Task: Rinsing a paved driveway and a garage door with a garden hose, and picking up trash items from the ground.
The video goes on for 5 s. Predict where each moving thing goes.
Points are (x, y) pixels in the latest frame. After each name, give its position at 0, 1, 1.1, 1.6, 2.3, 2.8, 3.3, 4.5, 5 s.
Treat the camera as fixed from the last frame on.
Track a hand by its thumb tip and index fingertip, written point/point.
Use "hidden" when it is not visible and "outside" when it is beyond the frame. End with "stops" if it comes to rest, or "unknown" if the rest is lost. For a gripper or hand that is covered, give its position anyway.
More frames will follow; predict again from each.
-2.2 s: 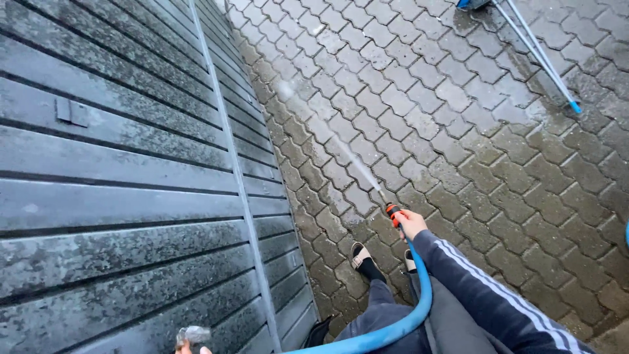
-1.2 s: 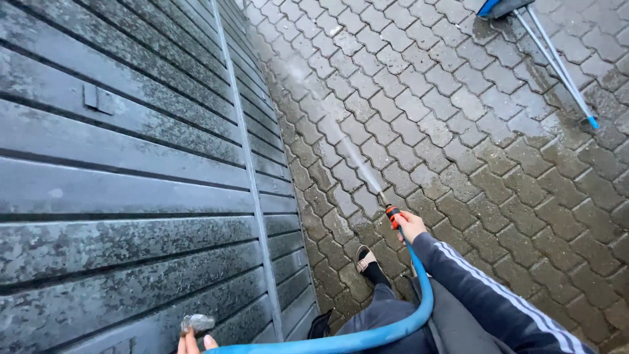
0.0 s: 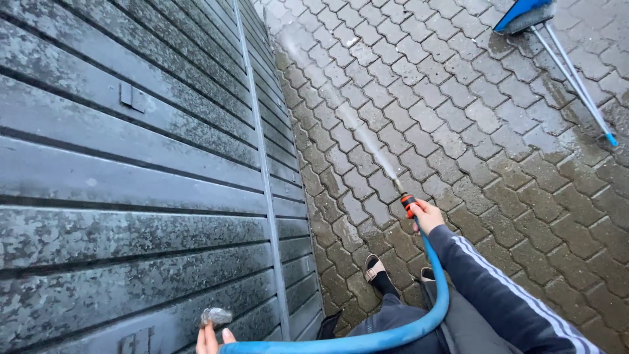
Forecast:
blue garden hose with orange nozzle: (432, 319) (474, 321) (478, 323) (534, 328) outside outside (609, 206) (461, 117) (463, 105)
small crumpled gray piece of trash: (216, 317) (258, 278) (263, 275) (301, 265) (383, 257) (409, 204) (369, 102) (579, 119) hidden
left hand: (224, 327)/(207, 324) (265, 292)/(251, 284) (271, 290)/(257, 280) (307, 282)/(293, 269) (393, 275)/(375, 263) (415, 221)/(402, 207) (372, 128)/(364, 100) (605, 121)/(568, 125) (595, 120)/(570, 125)
right hand: (413, 205)/(408, 198) (477, 219)/(480, 209) (486, 219)/(492, 210) (518, 217)/(519, 206) (627, 210)/(618, 205) outside (579, 160)/(587, 149) (530, 179)/(535, 176) unknown

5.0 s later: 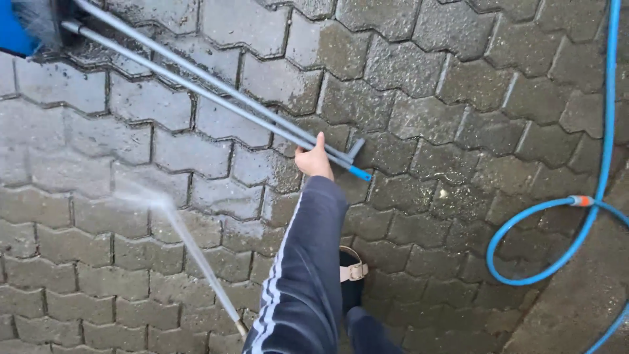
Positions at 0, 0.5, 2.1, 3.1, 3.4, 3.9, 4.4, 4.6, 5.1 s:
blue long-handled dustpan and broom set: (167, 67) (134, 26) outside outside outside outside stops
left hand: (324, 133)/(304, 145) (270, 94)/(260, 100) outside outside outside outside outside outside unknown

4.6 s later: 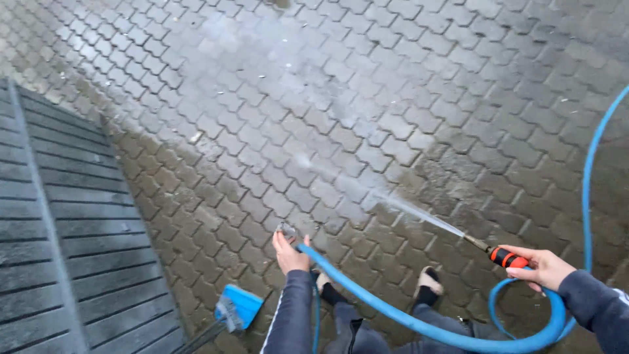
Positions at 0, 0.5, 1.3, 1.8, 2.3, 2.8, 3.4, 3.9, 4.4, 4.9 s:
blue garden hose with orange nozzle: (511, 346) outside outside outside outside outside outside outside outside outside
small crumpled gray piece of trash: (287, 230) (355, 245) (437, 141) (589, 124) outside outside outside outside outside outside
left hand: (307, 239)/(280, 232) (368, 263)/(346, 249) (445, 158)/(428, 142) (599, 144)/(580, 124) outside outside outside outside outside/(627, 79) outside
right hand: (509, 275)/(498, 248) (575, 234)/(567, 211) outside outside outside outside outside outside outside outside

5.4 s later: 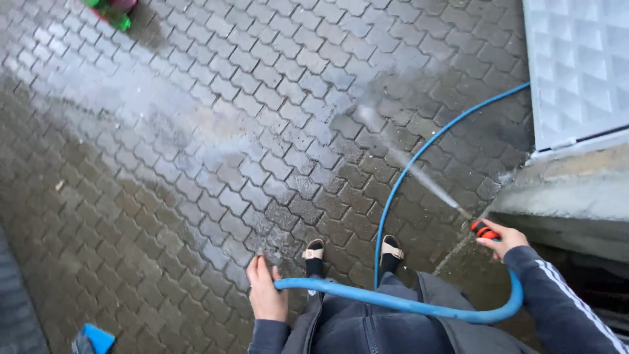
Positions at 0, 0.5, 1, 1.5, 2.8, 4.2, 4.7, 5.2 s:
blue garden hose with orange nozzle: (493, 316) (480, 292) (448, 288) (412, 291) (435, 286) (435, 300) (450, 299) (471, 306)
small crumpled gray piece of trash: (265, 256) (251, 302) (220, 326) outside (212, 300) (228, 273) (249, 267) (267, 255)
left hand: (276, 271)/(262, 257) (262, 316)/(244, 308) (232, 339)/(214, 332) outside (225, 311)/(205, 305) (238, 285)/(220, 277) (256, 278)/(239, 269) (278, 266)/(262, 255)
right hand: (477, 241)/(481, 220) (442, 214)/(439, 194) (410, 212)/(408, 192) (372, 213)/(368, 193) (409, 214)/(412, 196) (436, 226)/(449, 212) (459, 230)/(474, 219) (488, 240)/(506, 230)

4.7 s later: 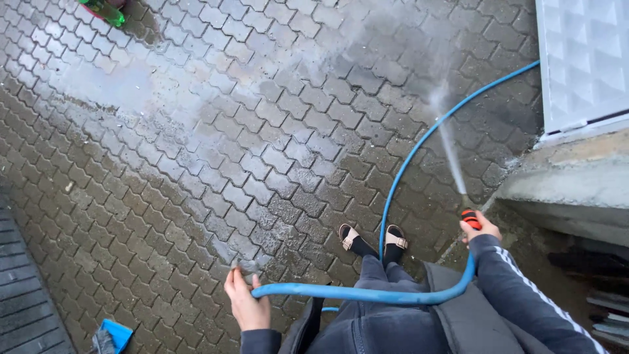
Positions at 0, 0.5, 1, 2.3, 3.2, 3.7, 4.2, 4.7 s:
blue garden hose with orange nozzle: (447, 294) (469, 300) (498, 308) (514, 278) (485, 272) (460, 293) (413, 293) (332, 287)
small crumpled gray piece of trash: (246, 266) (263, 254) (303, 250) (302, 244) (271, 263) (239, 286) (202, 278) (122, 279)
left hand: (253, 278)/(237, 269) (275, 265)/(259, 254) (311, 265)/(297, 250) (313, 260)/(294, 245) (283, 277)/(263, 265) (251, 299)/(229, 290) (216, 293)/(195, 283) (135, 292)/(115, 283)
right hand: (459, 222)/(475, 210) (489, 231)/(508, 221) (530, 222)/(550, 209) (540, 192)/(559, 176) (502, 186)/(521, 172) (445, 206)/(454, 188) (404, 207)/(413, 189) (341, 210)/(352, 194)

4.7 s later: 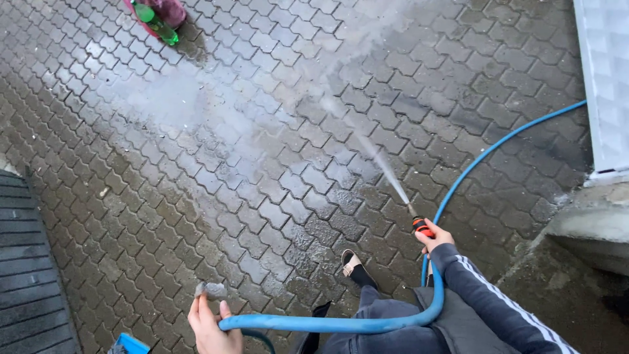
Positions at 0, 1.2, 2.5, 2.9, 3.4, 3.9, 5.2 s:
blue garden hose with orange nozzle: (425, 317) (361, 303) (352, 301) (380, 290) (414, 254) (508, 170) (556, 11)
small crumpled gray piece of trash: (211, 290) (135, 320) (122, 338) (156, 309) (199, 263) (302, 145) outside
left hand: (224, 305)/(203, 294) (149, 330)/(125, 324) (137, 348)/(113, 345) (172, 323)/(147, 313) (214, 278)/(191, 269) (317, 163)/(297, 148) outside
right hand: (414, 234)/(423, 219) (360, 223)/(371, 211) (341, 209)/(351, 196) (377, 203)/(388, 190) (397, 177)/(405, 164) (471, 122)/(479, 111) (542, 19)/(555, 14)

